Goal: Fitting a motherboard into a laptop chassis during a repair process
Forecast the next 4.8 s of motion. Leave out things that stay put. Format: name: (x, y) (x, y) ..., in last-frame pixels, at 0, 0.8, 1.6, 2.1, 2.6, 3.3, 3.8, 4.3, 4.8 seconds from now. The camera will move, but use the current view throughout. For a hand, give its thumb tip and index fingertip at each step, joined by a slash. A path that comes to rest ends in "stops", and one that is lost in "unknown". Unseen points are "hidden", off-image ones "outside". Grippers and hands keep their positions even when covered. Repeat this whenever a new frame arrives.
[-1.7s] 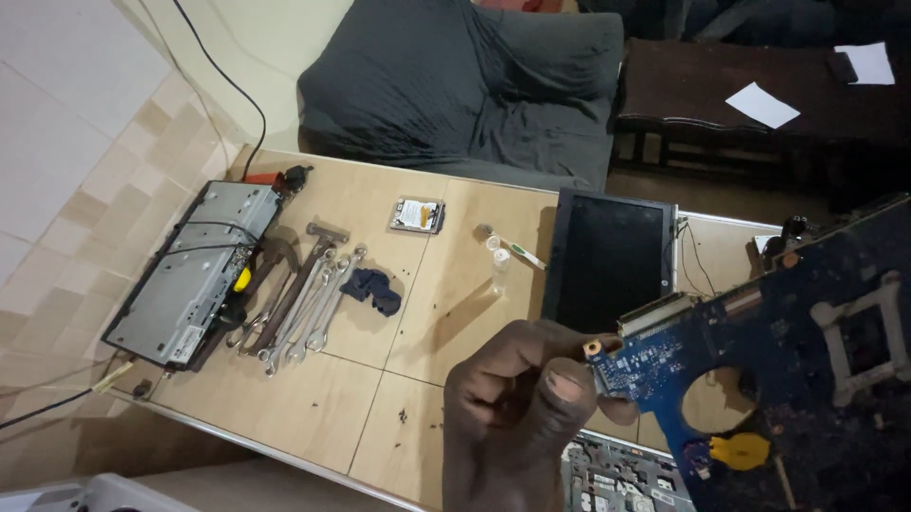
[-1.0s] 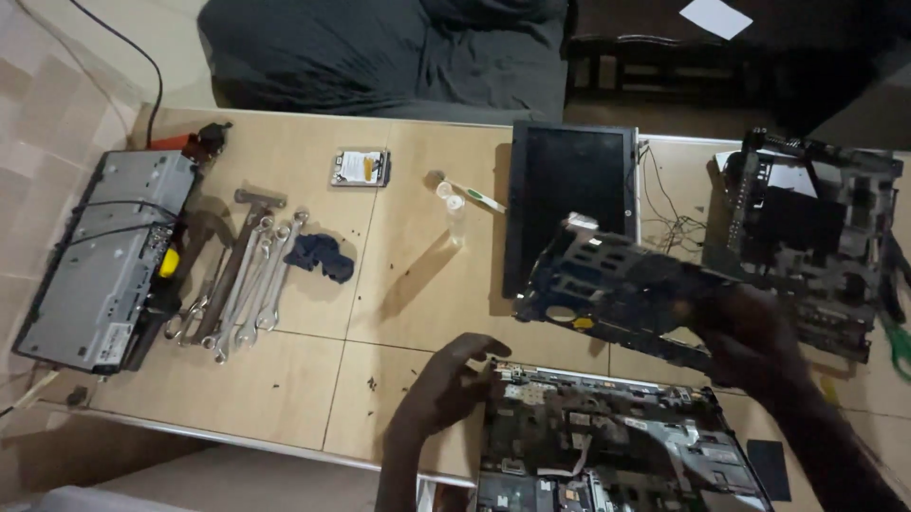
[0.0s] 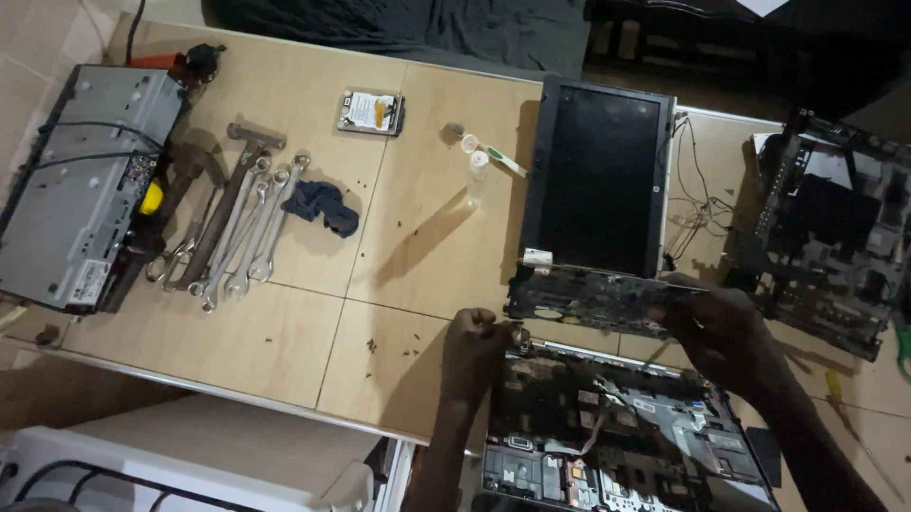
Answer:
blue laptop motherboard: (609, 299) (617, 294) (619, 298) (616, 303) (614, 309) (610, 315) (609, 318) (609, 320) (615, 314)
left hand: (517, 327)/(494, 323) (522, 323)/(496, 319) (518, 325)/(499, 321) (519, 326)/(498, 320) (523, 321)/(500, 320) (527, 320)/(500, 319) (523, 317)/(507, 311) (516, 324)/(524, 331) (516, 332)/(527, 317)
right hand: (656, 315)/(649, 311) (671, 318)/(669, 320) (672, 319)/(672, 327) (667, 322)/(667, 326) (662, 326)/(656, 322) (661, 338)/(647, 316) (656, 340)/(640, 313) (651, 346)/(637, 319) (666, 337)/(657, 320)

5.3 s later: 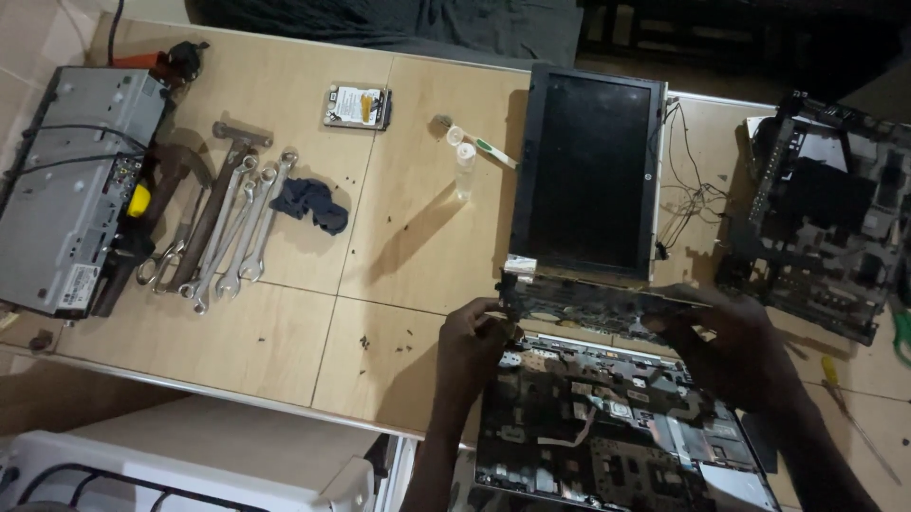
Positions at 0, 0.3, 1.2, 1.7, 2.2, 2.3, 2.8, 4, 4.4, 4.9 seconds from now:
left hand: (510, 317)/(519, 308) (514, 312)/(516, 324) (511, 318)/(515, 327) (512, 323)/(522, 317) (513, 322)/(520, 323) (513, 320)/(522, 310) stops
right hand: (658, 325)/(650, 320) (645, 339)/(631, 319) (647, 344)/(634, 320) (649, 336)/(638, 319) (657, 334)/(649, 320) (658, 334)/(650, 321) (658, 335)/(650, 322) (666, 332)/(657, 322) (659, 333)/(653, 318) (660, 337)/(650, 321)

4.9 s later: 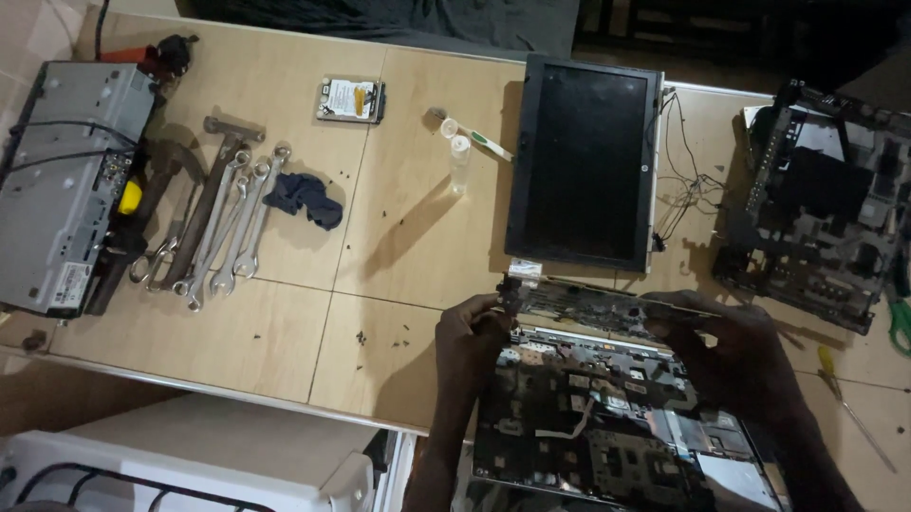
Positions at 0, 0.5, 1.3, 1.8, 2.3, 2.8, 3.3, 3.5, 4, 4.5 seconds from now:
blue laptop motherboard: (604, 307) (603, 308) (608, 302) (608, 260) (604, 253) (600, 247) (596, 247) (595, 245) (599, 246) (610, 258)
left hand: (505, 320)/(514, 299) (507, 315)/(511, 295) (515, 311)/(515, 294) (509, 319)/(514, 298) (509, 313)/(513, 290) (511, 312)/(505, 289) (509, 308)/(505, 283) stops
right hand: (657, 331)/(647, 315) (650, 334)/(643, 317) (663, 322)/(653, 321) (641, 267)/(647, 268) (629, 246)/(626, 249) (625, 238)/(629, 258) (623, 241)/(641, 259) (624, 240)/(632, 258) (627, 244)/(629, 242) (634, 267)/(638, 262)

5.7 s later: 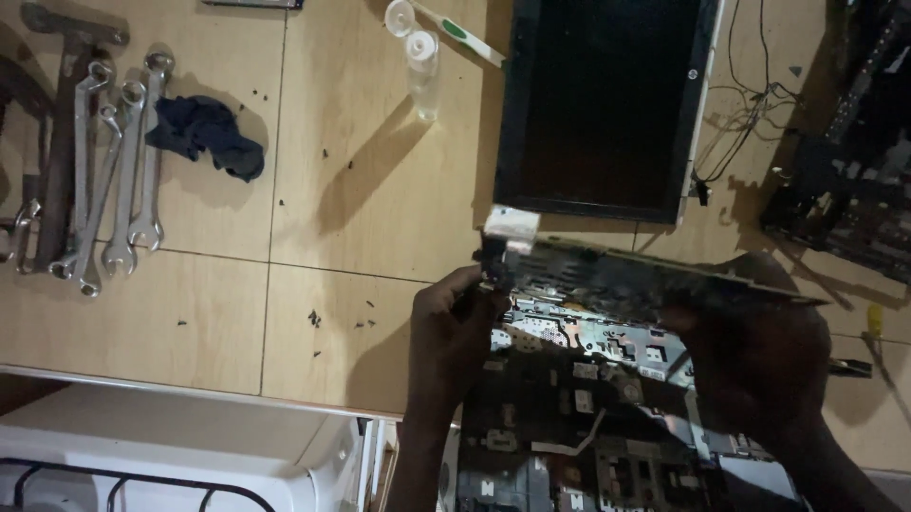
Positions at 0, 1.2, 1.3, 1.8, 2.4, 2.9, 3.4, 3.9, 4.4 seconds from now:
blue laptop motherboard: (641, 284) (641, 273) (642, 274) (641, 273) (649, 261) (650, 254) (635, 261) (632, 245) (628, 251)
laptop chassis with ribbon cables: (618, 417) (618, 417) (618, 417) (618, 417) (626, 391) (616, 350) (613, 359) stops
left hand: (497, 293)/(512, 287) (491, 304)/(504, 281) (489, 298)/(505, 284) (494, 311)/(506, 288) (483, 313)/(500, 286) (483, 289)/(488, 273) (477, 302)/(464, 290) (470, 302)/(479, 282) (455, 309)/(469, 284)
right hand: (672, 304)/(684, 301) (673, 290)/(689, 312) (675, 295)/(691, 306) (676, 298)/(681, 321) (680, 285)/(685, 279) (679, 281)/(701, 273) (666, 285)/(671, 280) (656, 269)/(660, 250) (656, 266)/(665, 260)

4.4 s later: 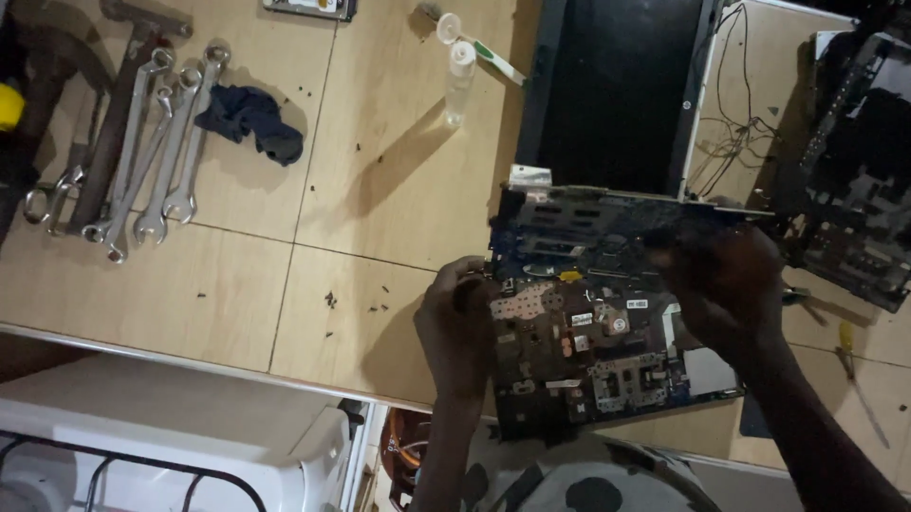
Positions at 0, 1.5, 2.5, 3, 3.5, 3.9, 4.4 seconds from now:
left hand: (474, 288)/(488, 267) (488, 293)/(489, 267) (485, 291)/(493, 268) (484, 287)/(492, 261) (492, 277)/(504, 273) (488, 285)/(503, 267) (486, 282)/(505, 266)
right hand: (657, 253)/(665, 251) (662, 258)/(671, 248) (666, 262)/(677, 251) (661, 255)/(677, 245) stops

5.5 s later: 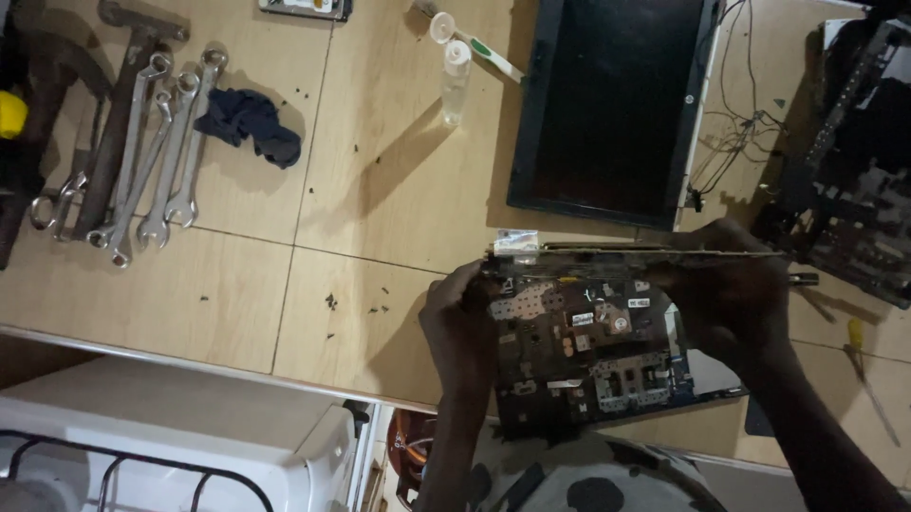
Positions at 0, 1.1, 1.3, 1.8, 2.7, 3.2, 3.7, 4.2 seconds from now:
blue laptop motherboard: (633, 265) (633, 246) (620, 245) (597, 251) (581, 225) (563, 212) (549, 211) (551, 217)
left hand: (477, 295)/(497, 266) (491, 299)/(495, 268) (494, 272)/(502, 270) (501, 269)/(493, 275) (502, 274)/(504, 288) (506, 275)/(491, 281) (468, 256)/(476, 274) (474, 262)/(484, 276)
right hand: (681, 310)/(675, 264) (660, 260)/(664, 251) (655, 262)/(658, 244) (665, 268)/(644, 242) (811, 276)/(848, 254) (642, 314)/(643, 298) (671, 317)/(658, 307) (673, 306)/(654, 306)

